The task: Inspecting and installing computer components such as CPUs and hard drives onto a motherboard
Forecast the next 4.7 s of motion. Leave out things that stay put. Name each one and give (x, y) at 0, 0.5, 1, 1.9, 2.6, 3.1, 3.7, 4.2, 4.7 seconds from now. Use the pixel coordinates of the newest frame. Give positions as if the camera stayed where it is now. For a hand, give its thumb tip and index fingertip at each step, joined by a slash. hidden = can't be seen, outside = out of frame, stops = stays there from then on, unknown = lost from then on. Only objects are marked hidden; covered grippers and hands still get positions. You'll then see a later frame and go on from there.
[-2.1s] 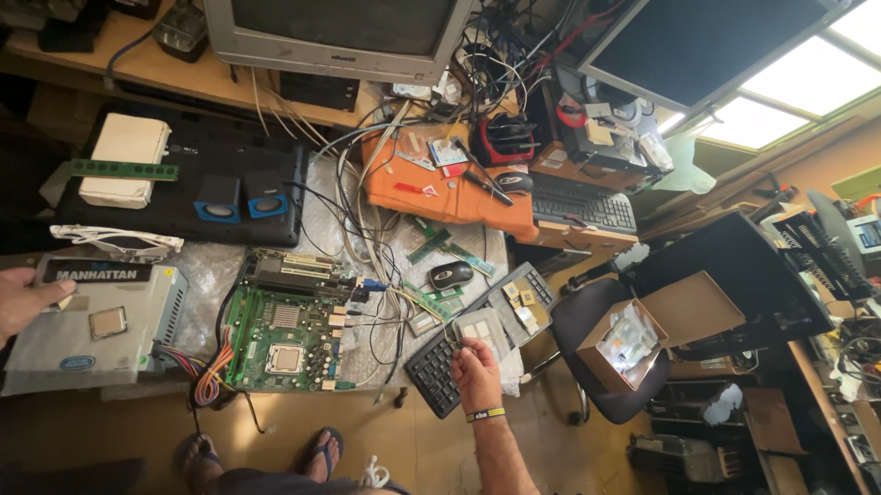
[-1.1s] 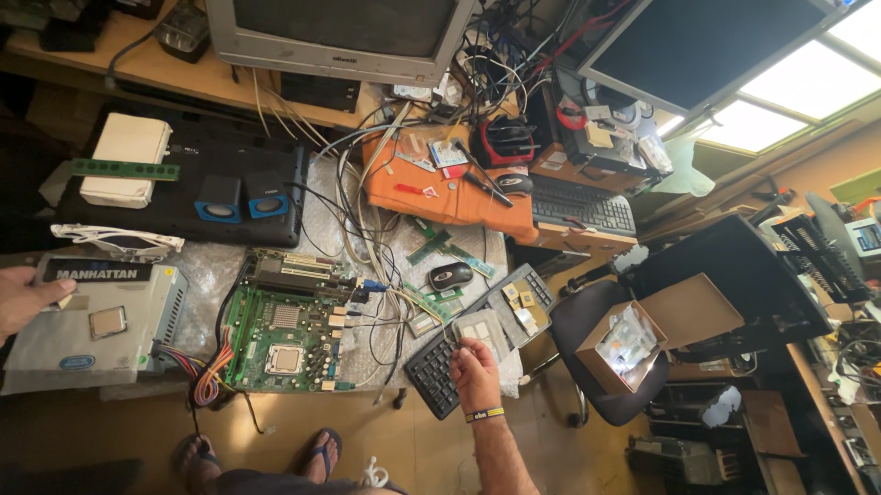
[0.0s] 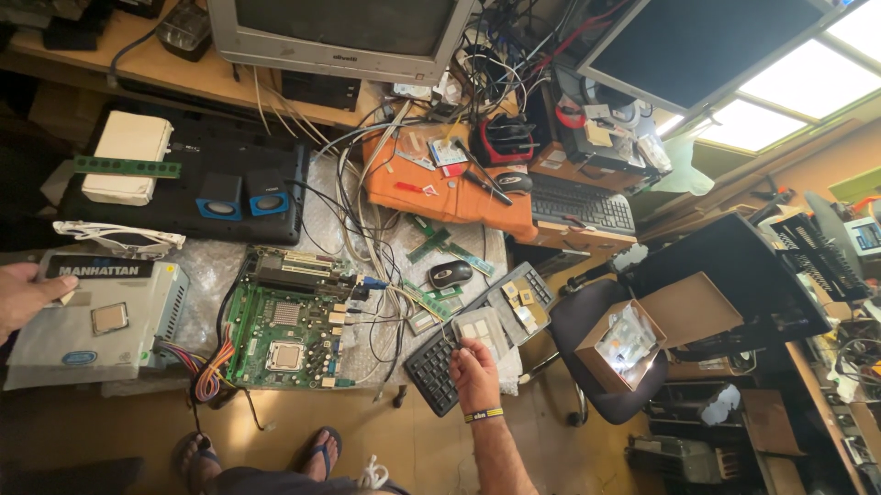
left hand: (81, 275)/(65, 278) (80, 277)/(61, 279) (79, 279)/(61, 280) (70, 289)/(32, 280) (73, 287)/(37, 280) (71, 286)/(35, 279) (67, 288)/(31, 279) (69, 287)/(35, 281) (69, 287)/(38, 282)

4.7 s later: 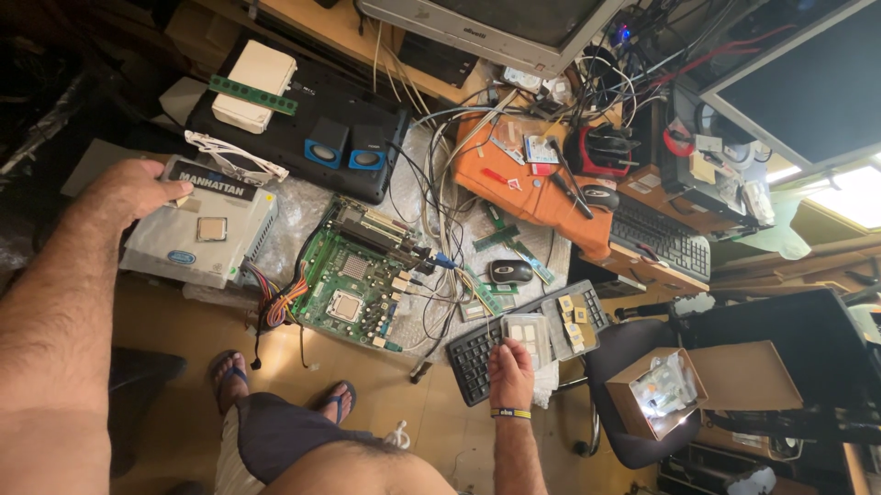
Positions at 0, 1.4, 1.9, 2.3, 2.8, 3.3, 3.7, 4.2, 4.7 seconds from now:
black power cable: hidden hidden (129, 227) (164, 234) hidden hidden hidden hidden (146, 240)
left hand: (190, 189)/(164, 178) (198, 190)/(185, 181) (125, 235)/(145, 205) (156, 247)/(165, 229) (146, 247)/(142, 233) (147, 248)/(138, 236) stops
right hand: (502, 347)/(506, 341) (250, 282)/(271, 241) (204, 295)/(238, 196) (201, 293)/(233, 199) (219, 291)/(235, 188) (218, 292)/(236, 191) (226, 291)/(236, 190) stops

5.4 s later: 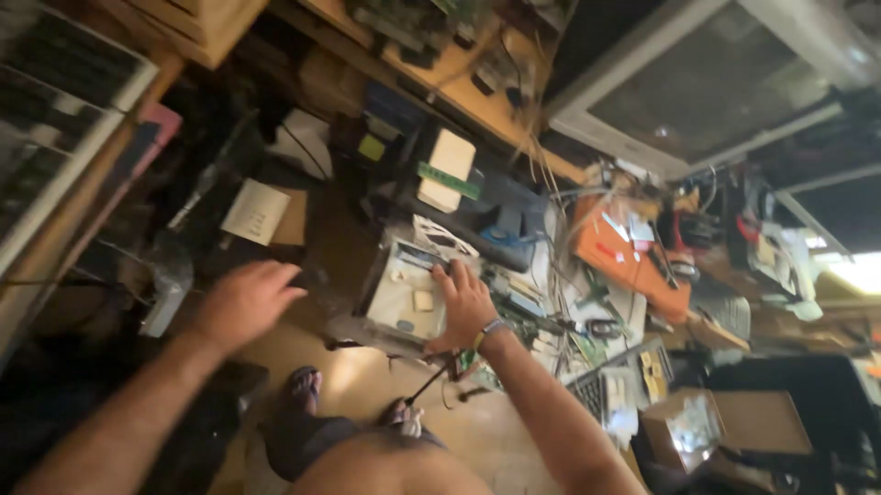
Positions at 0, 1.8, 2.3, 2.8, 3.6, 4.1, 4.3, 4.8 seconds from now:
left hand: (296, 293)/(288, 281) outside outside (296, 207)/(286, 190) (472, 390)/(475, 375) (477, 416)/(477, 398) (481, 409)/(479, 394) (480, 407)/(485, 380)
right hand: (425, 345)/(433, 260) outside (309, 140)/(301, 99) (499, 331)/(495, 310) (521, 431)/(518, 416) (520, 358)/(524, 360) (505, 352)/(515, 347) (504, 354)/(513, 350)

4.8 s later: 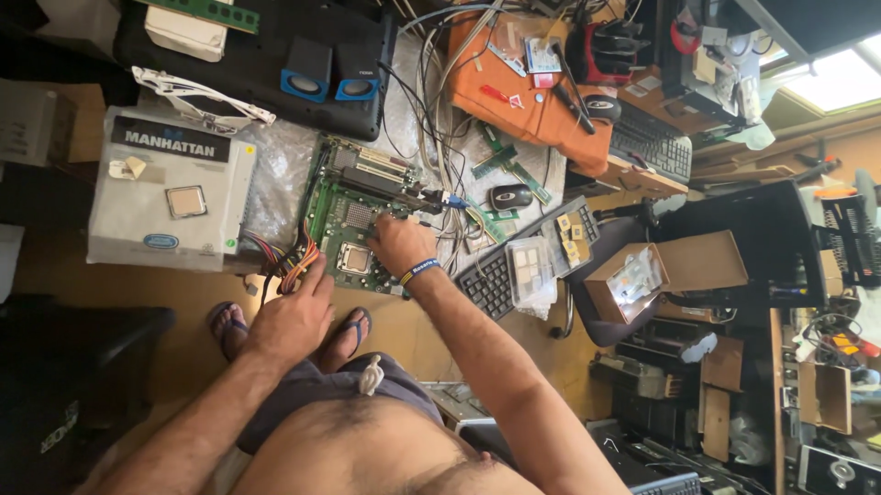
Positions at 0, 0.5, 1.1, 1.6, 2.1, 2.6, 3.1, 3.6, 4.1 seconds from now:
right hand: (368, 246)/(383, 239) (365, 244)/(379, 238) (339, 232)/(351, 232) (347, 236)/(357, 235) (344, 274)/(355, 245) (347, 275)/(351, 244) (344, 272)/(349, 243) (335, 270)/(347, 238) (360, 275)/(359, 244)

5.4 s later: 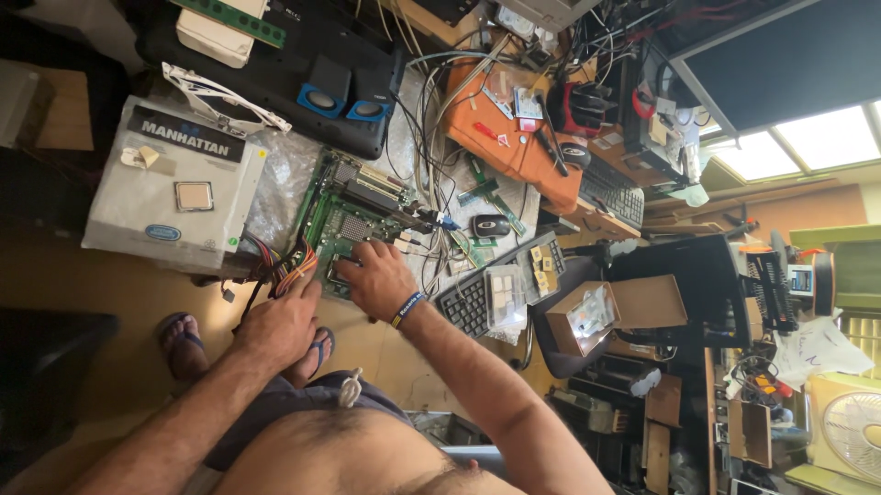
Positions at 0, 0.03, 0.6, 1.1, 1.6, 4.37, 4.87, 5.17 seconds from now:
left hand: (316, 324)/(318, 293) (317, 324)/(318, 295) (314, 321)/(312, 299) (314, 320)/(313, 299) (283, 358)/(288, 335) unknown
right hand: (352, 276)/(339, 265) (350, 275)/(340, 266) (340, 279)/(340, 271) (340, 282)/(341, 270) (283, 226)/(289, 187) (544, 267)/(551, 250) (542, 271)/(548, 257) (574, 280)/(570, 266)

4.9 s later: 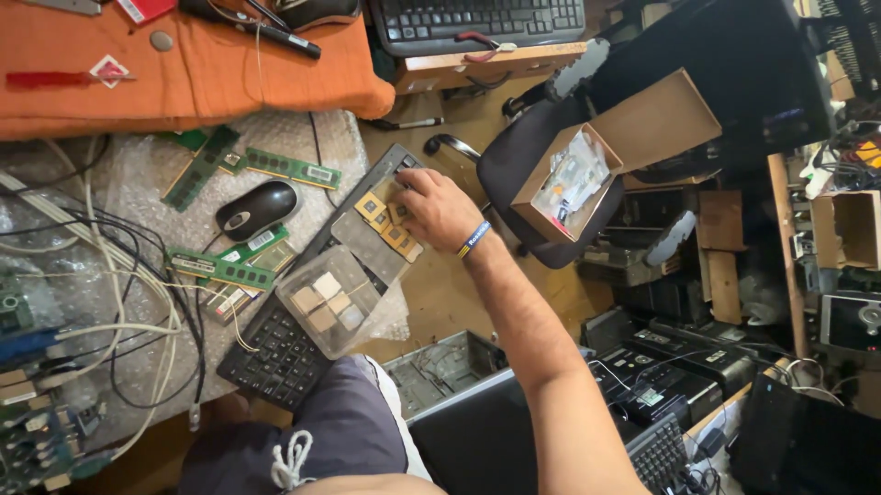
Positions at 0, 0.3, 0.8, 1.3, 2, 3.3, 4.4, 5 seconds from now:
square silver CPU: hidden (409, 243) (246, 450) outside outside outside outside (4, 451)
right hand: (399, 222)/(396, 199) (386, 274)/(382, 243) (288, 430)/(190, 463) outside outside outside outside (17, 468)/(4, 440)

